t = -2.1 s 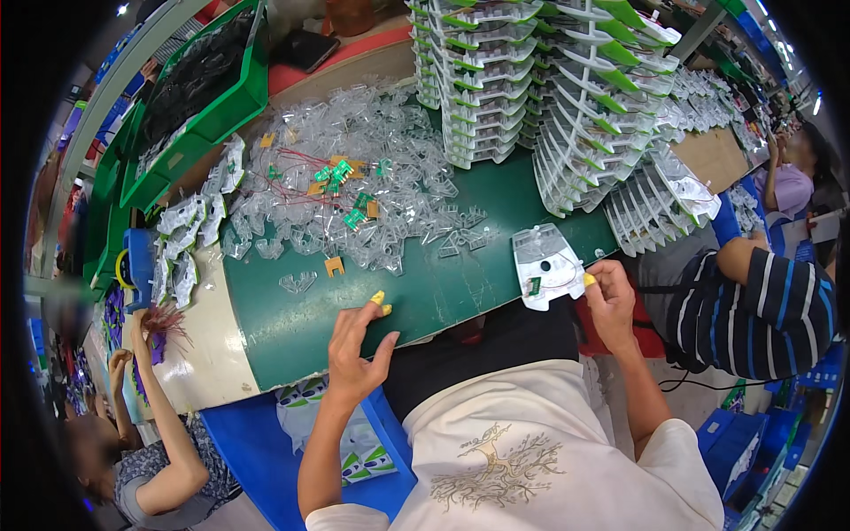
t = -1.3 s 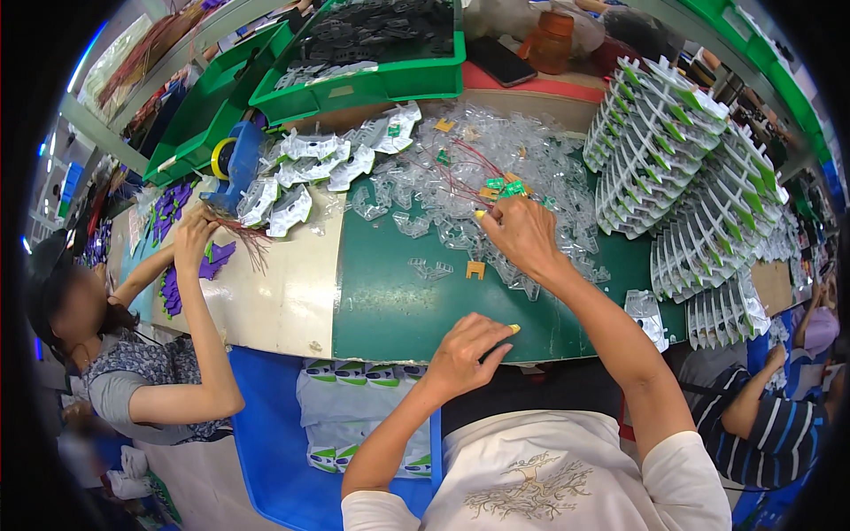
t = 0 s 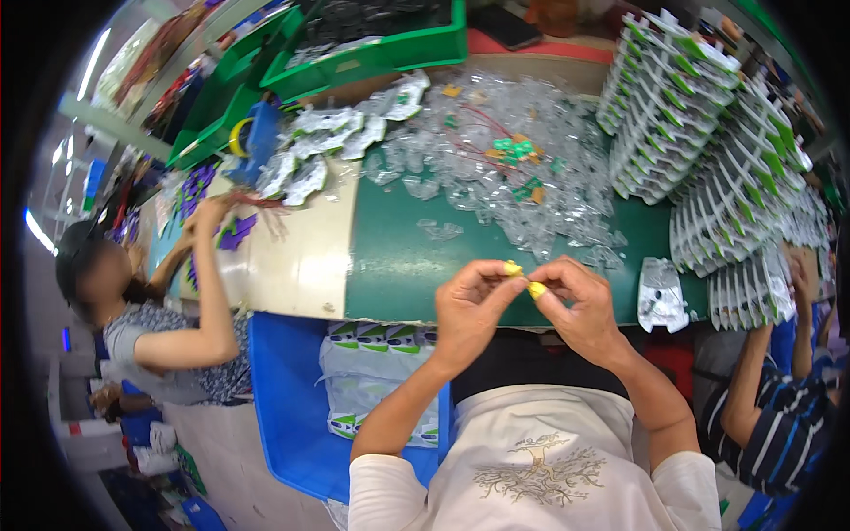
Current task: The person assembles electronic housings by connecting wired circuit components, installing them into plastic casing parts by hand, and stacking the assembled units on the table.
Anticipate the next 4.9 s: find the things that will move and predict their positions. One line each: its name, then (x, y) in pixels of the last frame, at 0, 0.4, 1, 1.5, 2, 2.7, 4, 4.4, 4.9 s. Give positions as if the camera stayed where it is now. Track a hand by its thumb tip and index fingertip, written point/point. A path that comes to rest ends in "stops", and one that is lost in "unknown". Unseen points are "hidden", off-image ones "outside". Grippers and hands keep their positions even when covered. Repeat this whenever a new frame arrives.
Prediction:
white plastic housing: (275, 174) (275, 174) (279, 171) (465, 298) (471, 307) (490, 310) (496, 311) stops
small circuit board with red wires: (529, 281) (503, 290) (516, 281) (522, 280) (553, 274) (575, 294) hidden (497, 334) (496, 343)
clear plastic insert: (448, 231) (448, 231) (448, 231) (448, 231) (448, 231) (433, 252) (490, 284) stops
left hand: (519, 285)/(512, 270) (496, 289)/(505, 270) (284, 182)/(286, 179) (467, 330)/(472, 315) (442, 280)/(445, 263) (440, 274)/(436, 258) (484, 311)/(487, 279) (485, 317)/(502, 280) (483, 313)/(497, 283)
right hand: (539, 291)/(535, 279) (512, 294)/(505, 287) (527, 288)/(528, 284) (537, 290)/(534, 282) (500, 308)/(495, 301) (524, 314)/(508, 299) (520, 326)/(519, 305) (532, 332)/(517, 321) (552, 326)/(550, 310)

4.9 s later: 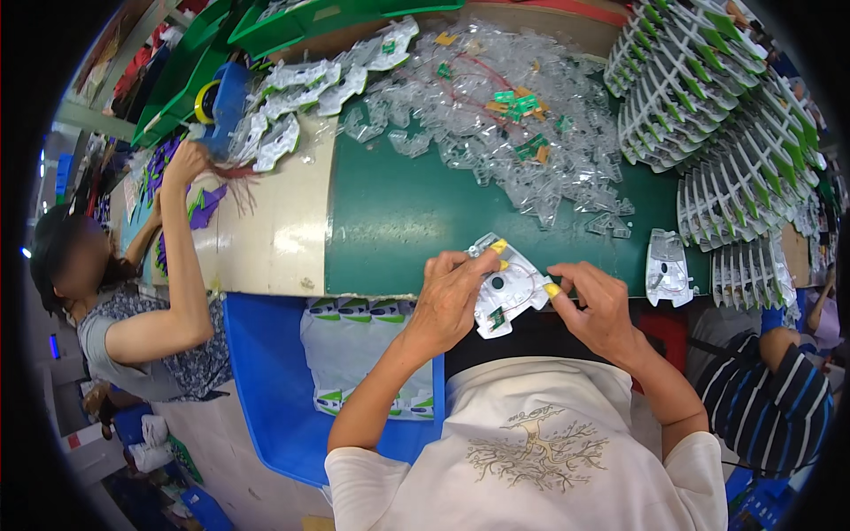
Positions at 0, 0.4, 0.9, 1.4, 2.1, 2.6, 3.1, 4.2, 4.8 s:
white plastic housing: (502, 283) (586, 286) (659, 268) (676, 269) stops
white plastic housing: (276, 141) (276, 141) (276, 141) (276, 141) (276, 141) (276, 141) (276, 141) (274, 139) (459, 267)
small circuit board with red wires: (497, 317) (605, 322) (669, 292) hidden hidden hidden hidden hidden hidden
small circuit board with red wires: hidden hidden hidden (505, 102) (513, 126) (573, 164) (527, 235) (546, 250) (513, 263)
clear plastic insert: (487, 248) (576, 251) (657, 242) hidden hidden hidden hidden hidden hidden
left hand: (478, 282)/(495, 249) (467, 271)/(468, 246) (507, 274)/(513, 243) (499, 258)/(499, 235) (506, 264)/(506, 243) (495, 251)/(491, 233) (475, 227)/(471, 207) (295, 165)/(284, 138) (456, 304)/(460, 288)
right hand: (555, 297)/(553, 279) (630, 311)/(637, 300) (688, 301)/(698, 289) (514, 138)/(514, 126) (516, 77)/(515, 81) (526, 101)/(520, 105) (552, 253)/(541, 236) (550, 259)/(550, 255) (529, 276)/(526, 265)

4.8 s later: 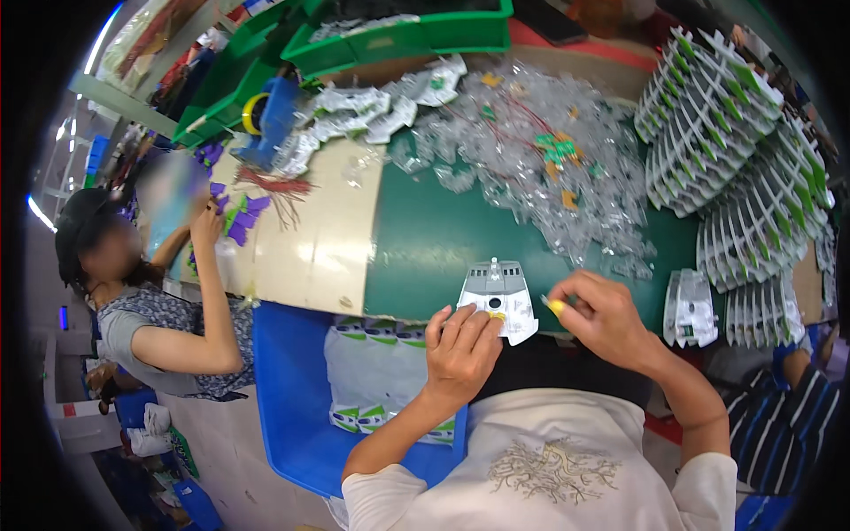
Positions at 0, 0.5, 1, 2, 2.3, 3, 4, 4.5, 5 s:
white plastic housing: (497, 300) (507, 304) (516, 312) (522, 315) (523, 318) (528, 315) (550, 329) (687, 308) (702, 312)
small circuit board with red wires: (546, 300) (575, 298) (600, 297) hidden hidden hidden (547, 357) (680, 325) (706, 339)
small circuit board with red wires: hidden hidden hidden hidden hidden hidden (566, 199) (566, 199) (555, 220)
clear plastic insert: hidden (458, 183) (466, 185) (515, 289) (517, 290) (520, 283) (543, 303) (688, 284) hidden
left hand: (489, 333)/(495, 319) (499, 321)/(498, 298) (445, 228)/(452, 206) (497, 319)/(510, 303) (509, 317)/(513, 301) (510, 312)/(535, 271) (486, 298)/(493, 268) (520, 300)/(526, 271) (530, 311)/(539, 291)
right hand: (559, 312)/(558, 303) (527, 311)/(524, 305) (543, 315)/(531, 303) (542, 311)/(531, 302) (541, 305)/(542, 299) (566, 312)/(554, 301) (600, 341)/(604, 326) (710, 337)/(717, 327) (538, 222)/(538, 212)

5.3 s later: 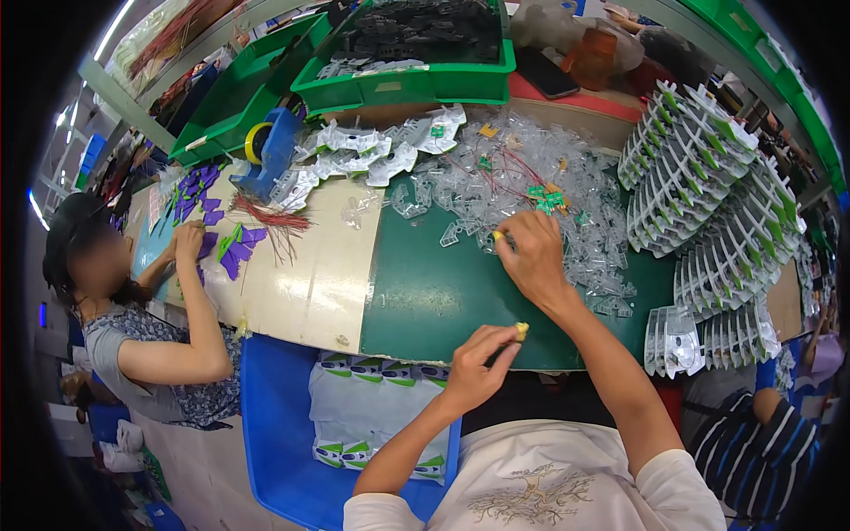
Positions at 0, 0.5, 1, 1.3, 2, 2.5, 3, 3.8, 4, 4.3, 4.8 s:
white plastic housing: (295, 189) (295, 189) (295, 189) (295, 189) (307, 176) (331, 176) (493, 333) (504, 350) (508, 352) stops
small circuit board with red wires: (536, 278) (522, 304) (526, 320) (516, 303) (544, 319) (542, 332) hidden hidden hidden hidden hidden
clear plastic insert: (452, 235) (452, 235) (452, 235) (452, 235) (452, 235) (452, 235) (452, 235) (453, 257) (454, 254) (488, 301) (507, 327)
left hand: (512, 347)/(515, 330) (497, 308)/(495, 294) (519, 327)/(515, 307) (491, 289)/(493, 262) (316, 194)/(302, 175) (337, 215)/(321, 179) (503, 371)/(499, 346) (449, 253)/(452, 238) (455, 266)/(454, 251) (474, 321)/(476, 302) (493, 353)/(503, 339)
right hand: (505, 240)/(507, 235) (534, 314)/(534, 303) (536, 331)/(529, 321) (527, 310)/(524, 305) (548, 321)/(548, 318) (548, 337)/(548, 332) (531, 345)/(527, 336) (531, 353)/(518, 339) (534, 355)/(522, 341) (535, 352)/(521, 338) (529, 343)/(526, 338)

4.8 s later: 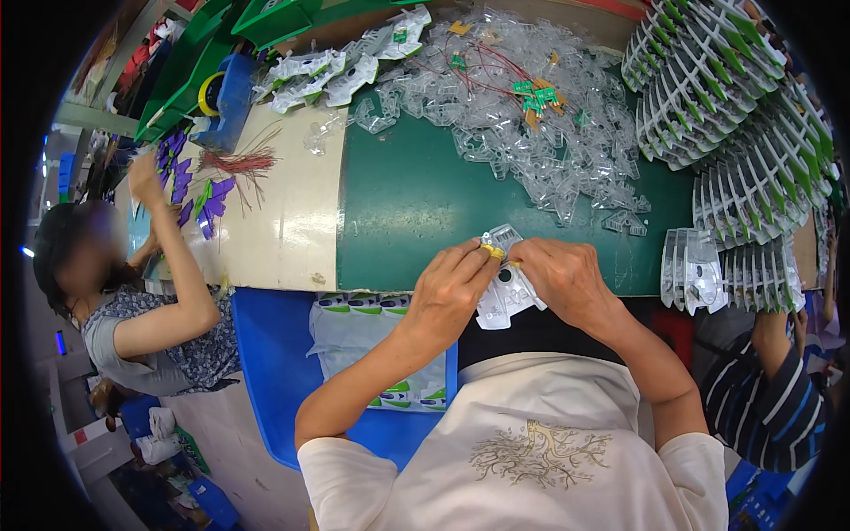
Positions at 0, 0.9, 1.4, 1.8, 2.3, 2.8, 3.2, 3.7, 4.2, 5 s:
white plastic housing: (505, 277) (508, 276) (507, 278) (531, 291) (689, 268) (714, 272) stops
small circuit board with red wires: hidden (559, 312) (495, 303) (523, 322) (678, 288) hidden hidden hidden hidden hidden
small circuit board with red wires: hidden hidden hidden hidden hidden (538, 92) (494, 78) (527, 106) (528, 294) (575, 263)
clear plastic insert: (498, 247) (500, 239) (494, 243) (523, 259) (690, 239) hidden hidden hidden hidden hidden
left hand: (485, 278)/(494, 261) (491, 275)/(516, 229) (490, 270)/(507, 223) (465, 255)/(472, 220) (494, 259)/(498, 235) (507, 266)/(512, 249) (512, 272)/(518, 256) (509, 267)/(512, 254) (481, 235)/(476, 201) (553, 263)/(551, 250)
right hand: (526, 265)/(521, 259) (554, 291)/(534, 277) (536, 312)/(530, 303) (586, 307)/(592, 292) (721, 297)/(729, 287) (525, 147)/(530, 132) (482, 80)/(485, 73) (521, 80)/(518, 81) (588, 256)/(575, 268) (579, 272)/(572, 262)

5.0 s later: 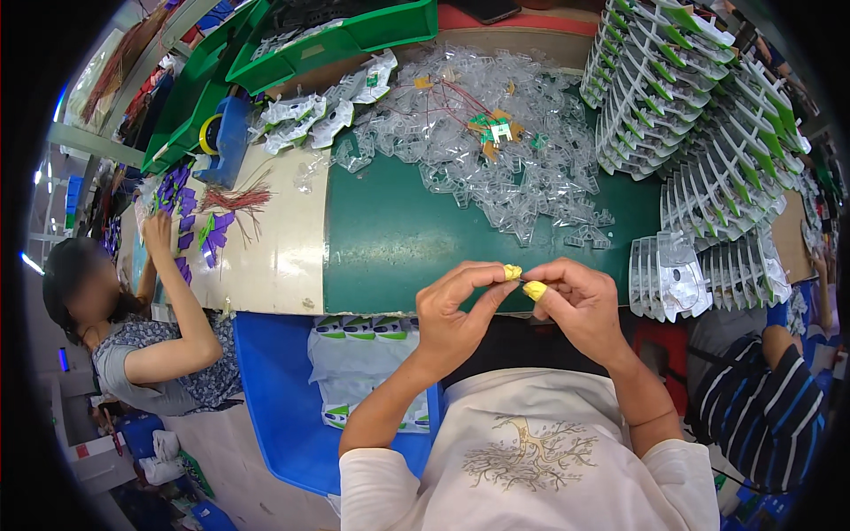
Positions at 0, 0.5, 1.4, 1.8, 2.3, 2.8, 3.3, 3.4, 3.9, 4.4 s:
white plastic housing: (288, 134) (288, 134) (308, 119) (435, 270) (434, 279) (458, 285) stops
small circuit board with red wires: (526, 281) (490, 275) (529, 256) (517, 248) (502, 239) (520, 242) (516, 244) (517, 243) (485, 270) (450, 299)
clear plastic insert: hidden hidden hidden (434, 177) (434, 177) (429, 245) (451, 260) (453, 258) (450, 255) (446, 254)
left hand: (509, 283)/(505, 271) (493, 287)/(495, 263) (310, 148)/(311, 139) (440, 311)/(438, 288) (407, 193)/(409, 181) (426, 268)/(418, 249) (443, 293)/(449, 274) (446, 292)/(451, 273) (449, 286)/(449, 253) (450, 287)/(459, 242)
right hand: (537, 290)/(529, 281) (509, 284)/(501, 275) (536, 271)/(537, 263) (463, 272)/(462, 264) (464, 281)/(452, 270) (488, 287)/(470, 272) (480, 278)/(472, 272) (480, 275)/(475, 270) (487, 295)/(480, 273) (491, 311)/(475, 298)

